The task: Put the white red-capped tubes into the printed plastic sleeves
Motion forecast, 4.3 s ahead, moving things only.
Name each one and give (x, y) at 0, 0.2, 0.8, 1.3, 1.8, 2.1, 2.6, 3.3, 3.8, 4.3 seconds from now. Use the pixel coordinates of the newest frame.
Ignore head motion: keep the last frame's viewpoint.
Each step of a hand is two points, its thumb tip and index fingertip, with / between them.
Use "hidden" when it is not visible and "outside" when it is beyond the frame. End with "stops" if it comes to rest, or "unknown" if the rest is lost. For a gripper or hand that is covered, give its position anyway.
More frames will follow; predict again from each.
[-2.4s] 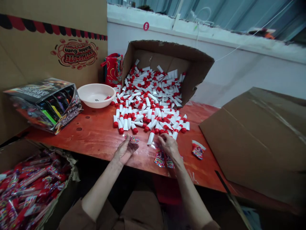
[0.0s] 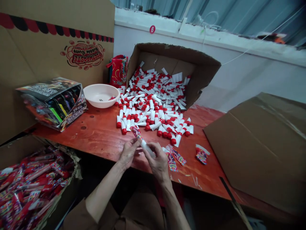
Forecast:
white tube with red cap: (147, 149) (144, 147) (145, 150) (140, 152) hidden hidden hidden hidden hidden hidden
printed plastic sleeve: (137, 134) (135, 134) (144, 144) (139, 150) hidden hidden hidden hidden hidden hidden
printed plastic sleeve: hidden hidden hidden hidden hidden hidden (151, 137) (142, 135) (134, 141) (127, 139)
left hand: (142, 140)/(141, 140) (139, 138)/(140, 137) (146, 151)/(150, 152) (139, 156)/(142, 156) (92, 152)/(100, 148) (137, 150)/(138, 148) (152, 132)/(151, 133) (140, 131)/(137, 133) (129, 133)/(126, 136) (122, 132)/(120, 135)
right hand: (145, 148)/(146, 146) (143, 148)/(145, 146) (146, 164)/(149, 160) (145, 164)/(150, 166) (155, 151)/(157, 152) (157, 145)/(158, 146) (153, 132)/(151, 131) (151, 139)/(151, 142) (144, 145)/(145, 149) (143, 143)/(142, 138)

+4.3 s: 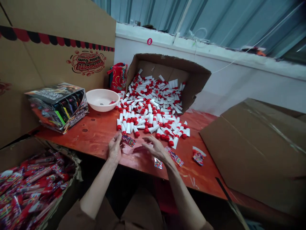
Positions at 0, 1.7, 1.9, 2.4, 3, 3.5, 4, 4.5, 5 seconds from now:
white tube with red cap: hidden hidden (149, 118) (149, 143) (143, 145) (139, 150) (133, 154) (134, 147) (78, 150)
printed plastic sleeve: (128, 140) (124, 135) (125, 136) (128, 136) (126, 133) (133, 135) (131, 137) (134, 144) (77, 149)
left hand: (123, 134)/(121, 136) (126, 135)/(126, 136) (127, 135)/(127, 137) (131, 135)/(132, 137) (132, 133)/(135, 135) (137, 137)/(138, 137) (131, 140)/(136, 146) (135, 149)/(138, 154) (74, 153)/(85, 148)
right hand: (143, 144)/(141, 140) (144, 121)/(142, 121) (149, 120)/(148, 117) (150, 144)/(152, 140) (143, 147)/(146, 145) (137, 151)/(138, 150) (132, 161)/(133, 156) (134, 159)/(133, 160) (139, 150)/(137, 151)

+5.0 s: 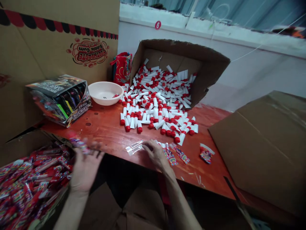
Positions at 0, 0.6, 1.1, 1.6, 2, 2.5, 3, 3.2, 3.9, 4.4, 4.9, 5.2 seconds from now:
printed plastic sleeve: (135, 148) (138, 148) (139, 134) (127, 128) (129, 129) (134, 131) (133, 127) (135, 128) (142, 133) (136, 138) (125, 144) (131, 146)
white tube with red cap: hidden hidden hidden hidden (157, 117) (156, 136) (151, 137) (149, 139) (144, 135) (137, 140) (125, 144) (131, 146)
left hand: (77, 148)/(88, 142) (125, 141)/(125, 134) (137, 133)/(136, 133) (128, 125)/(128, 129) (130, 127)/(130, 129) (136, 128)/(137, 131) (139, 129)/(139, 131) (137, 129)/(141, 133) (147, 137)/(148, 138) (136, 136)/(137, 135) (128, 143)/(129, 142) (134, 146)/(135, 146)
right hand: (143, 146)/(141, 147) (136, 141)/(136, 145) (146, 138)/(143, 138) (140, 122)/(141, 127) (153, 119)/(154, 118) (154, 136)/(156, 133) (149, 139)/(150, 135) (148, 141)/(149, 138) (150, 143)/(147, 149) (146, 148)/(144, 152) (164, 149)/(165, 152) (165, 148)/(166, 152)

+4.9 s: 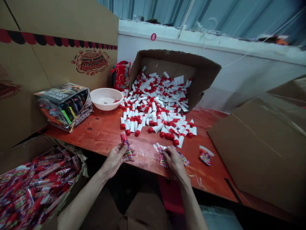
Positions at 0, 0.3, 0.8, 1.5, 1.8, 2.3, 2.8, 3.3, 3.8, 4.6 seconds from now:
printed plastic sleeve: (161, 152) (162, 151) (157, 149) (139, 142) (132, 134) stops
white tube with red cap: hidden (156, 129) (156, 129) (156, 129) (156, 129) (152, 127) (147, 138) (146, 140) stops
left hand: (129, 146)/(130, 145) (134, 148)/(136, 148) (71, 163)/(71, 156) (141, 137)/(143, 142) (130, 132)/(131, 137) (131, 131)/(132, 136) (132, 131)/(134, 135) (136, 131)/(138, 133) (136, 132)/(137, 133) (138, 134)/(142, 138)
right hand: (164, 151)/(165, 155) (165, 151)/(166, 155) (158, 146)/(158, 146) (144, 140)/(143, 148) (153, 127)/(151, 128) (151, 131)/(148, 128) (144, 141)/(143, 137) stops

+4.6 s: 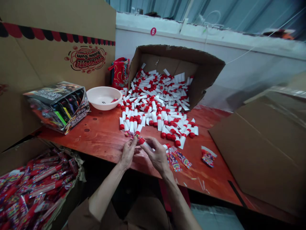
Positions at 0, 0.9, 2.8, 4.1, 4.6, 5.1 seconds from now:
printed plastic sleeve: (132, 135) (134, 136) (183, 148) hidden hidden hidden
white tube with red cap: (145, 145) (144, 146) (166, 154) stops
printed plastic sleeve: hidden hidden hidden (138, 140) (133, 136) (130, 134)
left hand: (137, 137)/(142, 140) (139, 139)/(143, 141) (90, 165)/(89, 153) (142, 138)/(141, 139) (133, 131)/(132, 136) (129, 129)/(129, 132)
right hand: (143, 145)/(144, 141) (142, 144)/(143, 140) (187, 151)/(186, 154) (138, 142)/(139, 145) (160, 147)/(158, 147) (162, 140)/(163, 139)

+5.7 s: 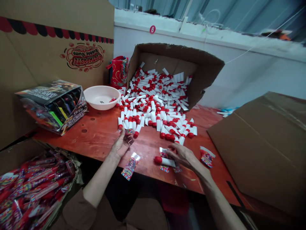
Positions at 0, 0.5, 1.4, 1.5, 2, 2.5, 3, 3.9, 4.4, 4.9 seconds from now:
white tube with red cap: (164, 162) (160, 163) (138, 138) (137, 138) (131, 146) (123, 153) hidden hidden hidden hidden
printed plastic sleeve: (129, 134) (130, 133) (130, 131) (130, 130) (131, 134) (133, 141) hidden hidden hidden hidden
printed plastic sleeve: (131, 166) (131, 166) (131, 166) (131, 166) (131, 166) (131, 166) (133, 160) (139, 148) (129, 138) (123, 132)
white tube with red cap: (137, 131) (137, 131) (137, 131) (137, 131) (137, 131) (137, 131) (137, 131) (137, 131) (137, 131) (136, 141)
left hand: (125, 128)/(128, 131) (125, 129)/(129, 132) (128, 128)/(130, 128) (130, 128)/(132, 128) (137, 136)/(138, 132) (140, 145)/(140, 142) (73, 158)/(81, 159) (134, 145)/(139, 148) (134, 139)/(135, 141) (121, 128)/(122, 131)
right hand: (169, 151)/(170, 150) (157, 162)/(158, 155) (150, 143)/(152, 141) (148, 145)/(150, 143) (142, 147)/(139, 149) (139, 152)/(138, 156) (133, 164)/(130, 164) (148, 153)/(141, 153) (136, 139)/(135, 146) (143, 136)/(141, 136)

